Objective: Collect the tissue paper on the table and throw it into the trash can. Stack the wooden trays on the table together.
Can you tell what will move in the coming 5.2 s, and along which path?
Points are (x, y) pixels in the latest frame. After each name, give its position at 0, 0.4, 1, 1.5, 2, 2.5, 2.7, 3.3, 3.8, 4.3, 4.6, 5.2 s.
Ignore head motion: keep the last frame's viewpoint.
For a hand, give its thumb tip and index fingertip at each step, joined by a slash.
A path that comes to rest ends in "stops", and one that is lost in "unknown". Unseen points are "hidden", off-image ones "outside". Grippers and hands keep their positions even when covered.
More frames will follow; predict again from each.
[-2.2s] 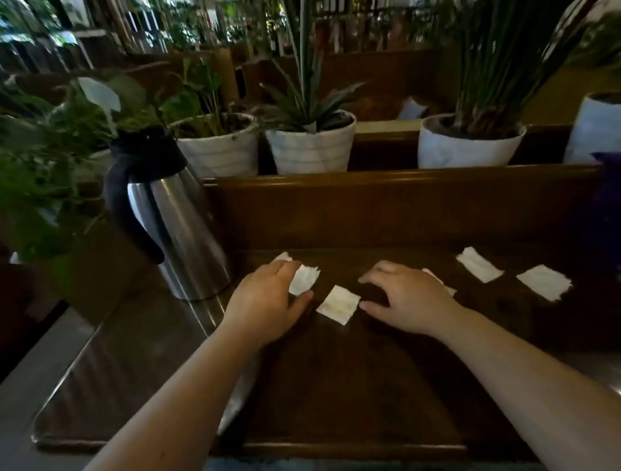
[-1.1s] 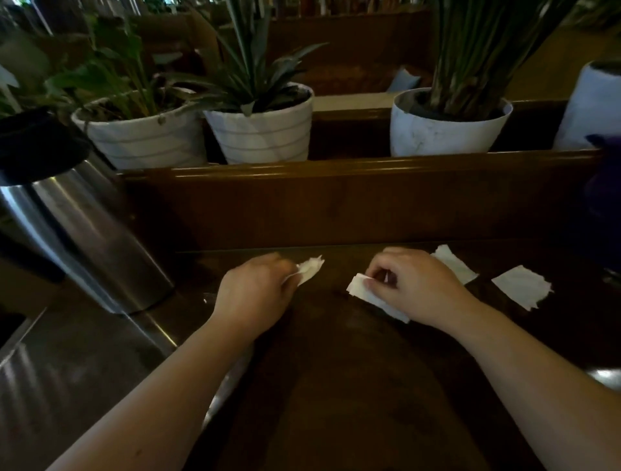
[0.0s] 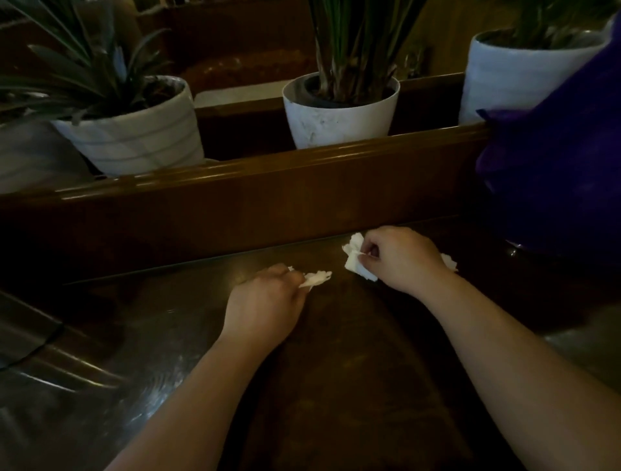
white tissue piece: (313, 279) (324, 271) (368, 278) (416, 306) outside outside outside outside outside hidden hidden hidden
white tissue piece: (359, 260) (379, 257) (426, 264) (499, 316) outside outside outside outside outside hidden hidden hidden
left hand: (308, 285)/(308, 276) (321, 273)/(319, 265) (367, 282)/(363, 272) (416, 310)/(410, 295) outside outside outside outside outside outside outside unknown
right hand: (357, 254)/(360, 251) (377, 251)/(373, 247) (419, 276)/(421, 263) (489, 320)/(493, 315) outside outside outside outside outside outside outside unknown

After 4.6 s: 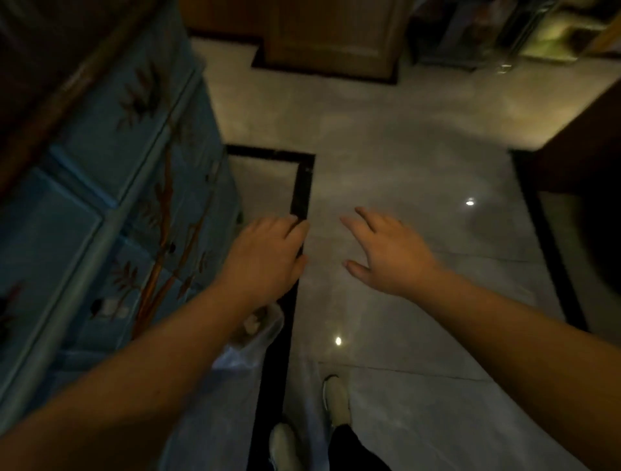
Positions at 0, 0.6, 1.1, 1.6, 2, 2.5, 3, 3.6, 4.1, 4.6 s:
left hand: (303, 258)/(301, 225) outside outside outside outside outside outside outside outside outside
right hand: (344, 264)/(345, 215) outside unknown

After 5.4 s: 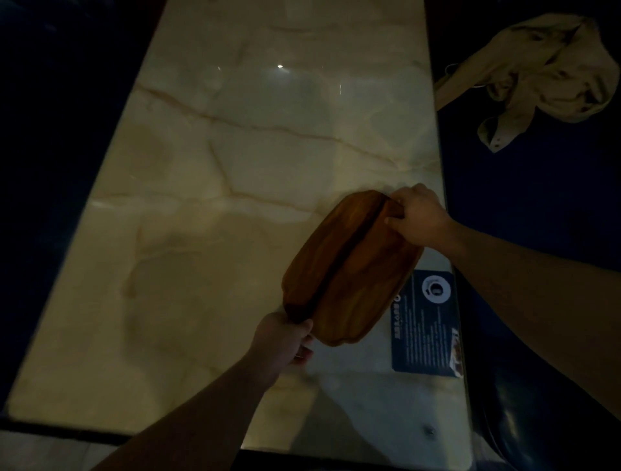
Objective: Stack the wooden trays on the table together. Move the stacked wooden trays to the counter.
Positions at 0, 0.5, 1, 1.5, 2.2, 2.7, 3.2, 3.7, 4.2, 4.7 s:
wooden tray with dark stripe: (351, 267) (345, 270) (214, 254) outside hidden hidden hidden hidden hidden hidden
plain wooden tray: hidden hidden (236, 307) outside hidden hidden hidden hidden hidden hidden
left hand: (310, 321)/(308, 334) (283, 299)/(284, 300) (90, 293)/(112, 295) unknown
right hand: (385, 219)/(392, 199) (391, 218)/(403, 233) (299, 196)/(307, 222) outside unknown

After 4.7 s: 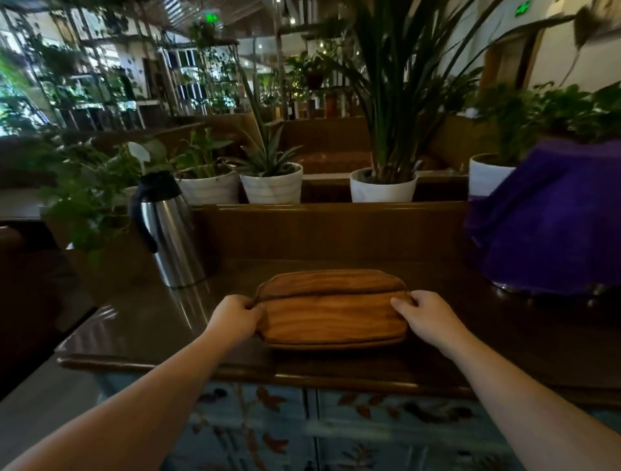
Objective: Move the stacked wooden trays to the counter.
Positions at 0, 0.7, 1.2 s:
wooden tray with dark stripe: (332, 308) (328, 278) (329, 281)
left hand: (263, 304)/(266, 315) (278, 275)/(279, 277) (280, 277)/(279, 277)
right hand: (391, 294)/(393, 310) (372, 271)/(381, 274) (371, 275)/(384, 285)

